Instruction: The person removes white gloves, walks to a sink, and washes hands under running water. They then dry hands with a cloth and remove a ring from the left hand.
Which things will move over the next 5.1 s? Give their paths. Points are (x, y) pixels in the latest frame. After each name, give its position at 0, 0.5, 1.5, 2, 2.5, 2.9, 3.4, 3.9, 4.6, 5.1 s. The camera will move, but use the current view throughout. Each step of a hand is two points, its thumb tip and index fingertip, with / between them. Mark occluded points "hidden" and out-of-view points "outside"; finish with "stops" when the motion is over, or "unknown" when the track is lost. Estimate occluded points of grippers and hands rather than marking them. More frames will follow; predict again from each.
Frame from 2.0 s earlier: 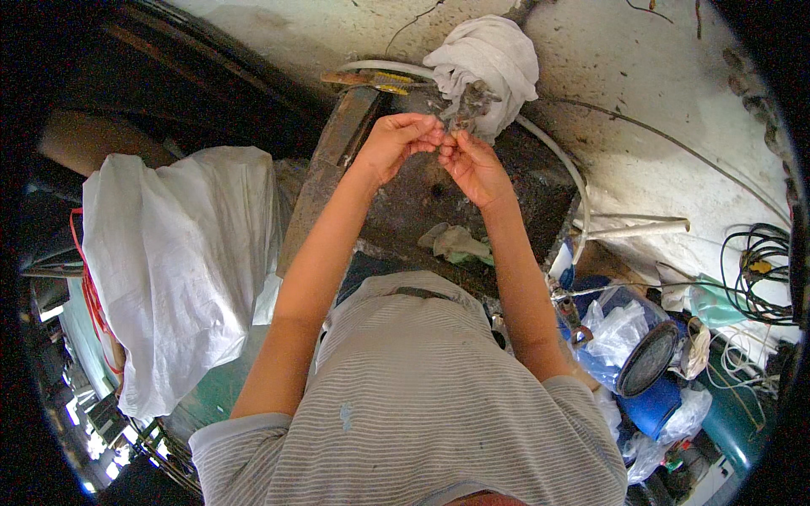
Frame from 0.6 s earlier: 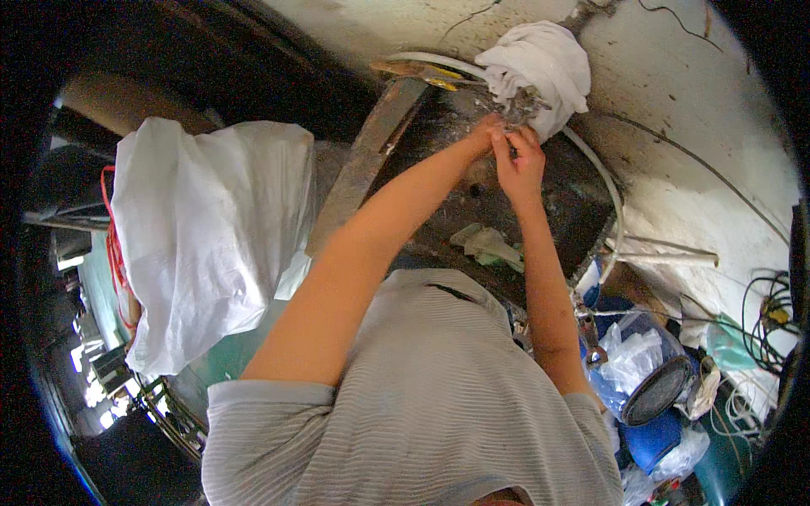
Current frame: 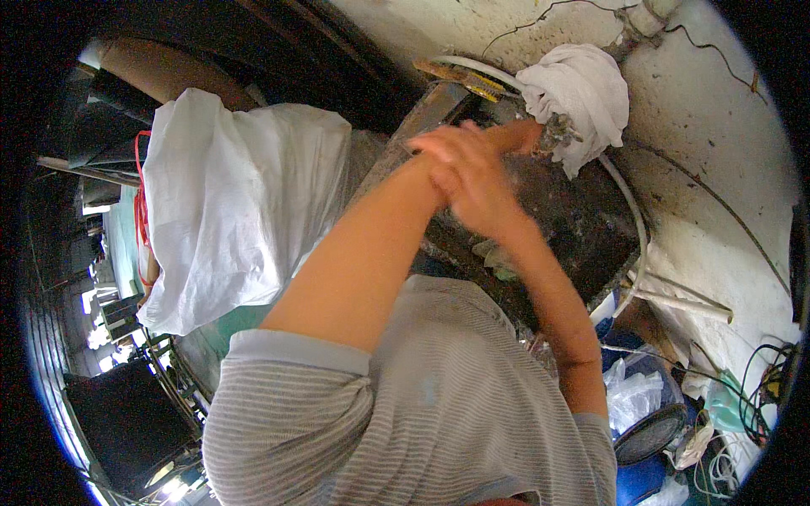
left hand: (538, 150)/(529, 153) (520, 157)/(507, 156) (528, 145)/(521, 151) (529, 155)/(528, 159) (530, 160)/(529, 161) (536, 161)/(530, 162) (523, 146)/(521, 152) (527, 154)/(524, 154) (518, 125)/(524, 130) (483, 182)/(489, 184)
right hand: (428, 163)/(416, 143) (444, 217)/(431, 197) (447, 256)/(436, 247) (433, 268)/(416, 257) (448, 271)/(429, 257) (451, 266)/(431, 253) (520, 155)/(510, 150) (391, 217)/(374, 208) (516, 130)/(512, 132) (499, 253)/(498, 246)

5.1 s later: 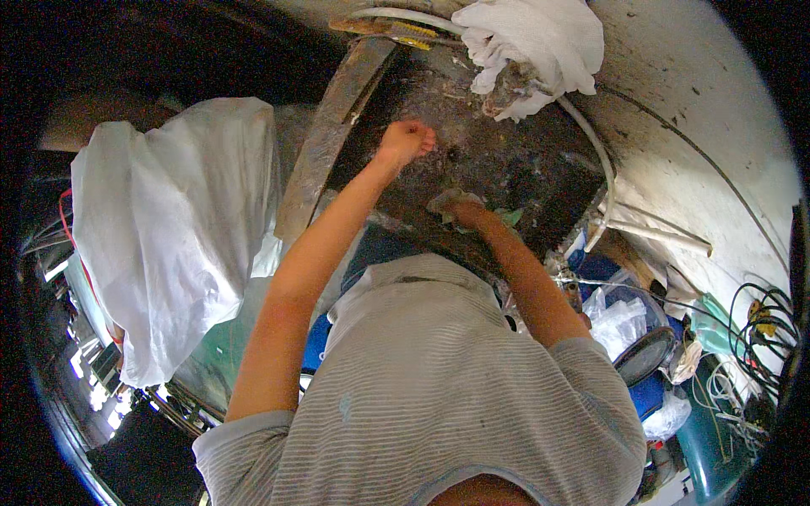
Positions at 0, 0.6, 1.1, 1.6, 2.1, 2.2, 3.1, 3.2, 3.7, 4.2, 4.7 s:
white rubber glove with green fingers: hidden (481, 186) (434, 140) (371, 128) (394, 138) (387, 138) (409, 139) (417, 150) (455, 109) (461, 134) (474, 123)
white rubber glove with green fingers: hidden (497, 145) (498, 141) (595, 173) (606, 167) (602, 164) (459, 184) stops
left hand: (425, 136)/(433, 136) (486, 197)/(479, 162) (406, 154)/(398, 149) (354, 127)/(360, 110) (378, 137)/(382, 126) (376, 136)/(380, 124) (371, 150)/(393, 119) (379, 163)/(406, 131) (402, 121)/(393, 104) (466, 98)/(467, 107) (468, 85)/(461, 93)
right hand: (456, 203)/(453, 196) (513, 174)/(510, 171) (566, 170)/(562, 178) (646, 190)/(639, 187) (699, 199)/(682, 171) (704, 195)/(684, 164) (491, 153)/(477, 154) (480, 134)/(456, 143) (458, 126)/(468, 127) (494, 143)/(510, 134) (533, 78)/(531, 58)

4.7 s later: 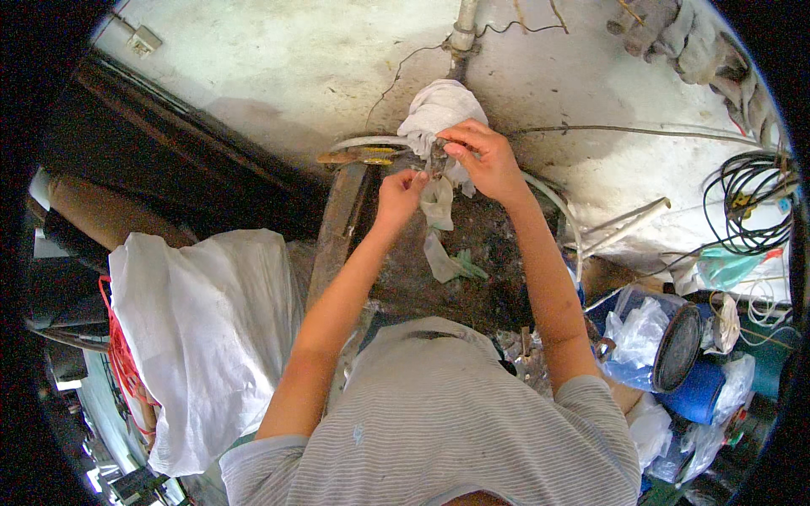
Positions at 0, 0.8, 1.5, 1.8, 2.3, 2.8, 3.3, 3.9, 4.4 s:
left hand: (423, 177)/(422, 185) (410, 204)/(402, 194) (394, 187)/(417, 166) (393, 181)/(414, 160) (394, 174)/(415, 157) (403, 171)/(422, 153) stops
right hand: (450, 147)/(445, 136) (449, 207)/(444, 199) (453, 183)/(445, 172) (442, 187)/(443, 171) (450, 178)/(450, 165) (459, 173)/(458, 157) stops

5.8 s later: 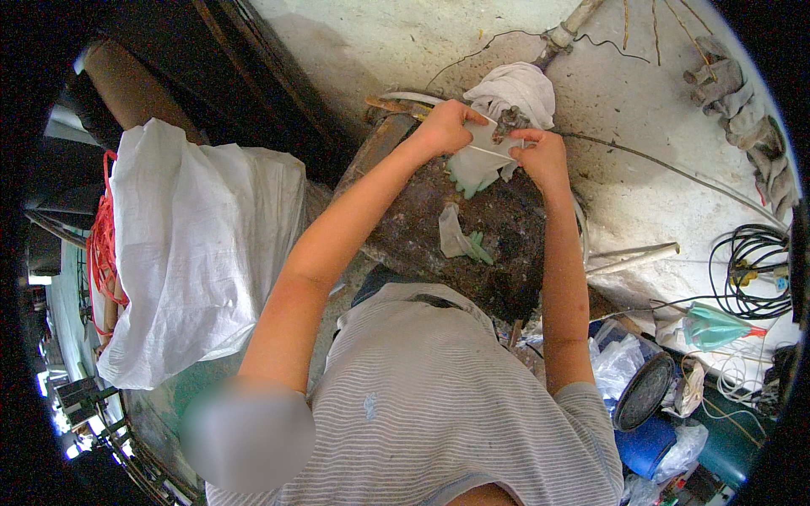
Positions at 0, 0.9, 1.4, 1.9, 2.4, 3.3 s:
left hand: (461, 136)/(483, 122) (460, 135)/(484, 122) (461, 138)/(484, 124) (457, 161)/(481, 134) (451, 173)/(473, 145) (451, 175)/(472, 148)
right hand: (516, 153)/(515, 137) (512, 154)/(513, 139) (515, 155)/(515, 139) (497, 169)/(500, 149) (489, 182)/(490, 159) (491, 187)/(490, 163)

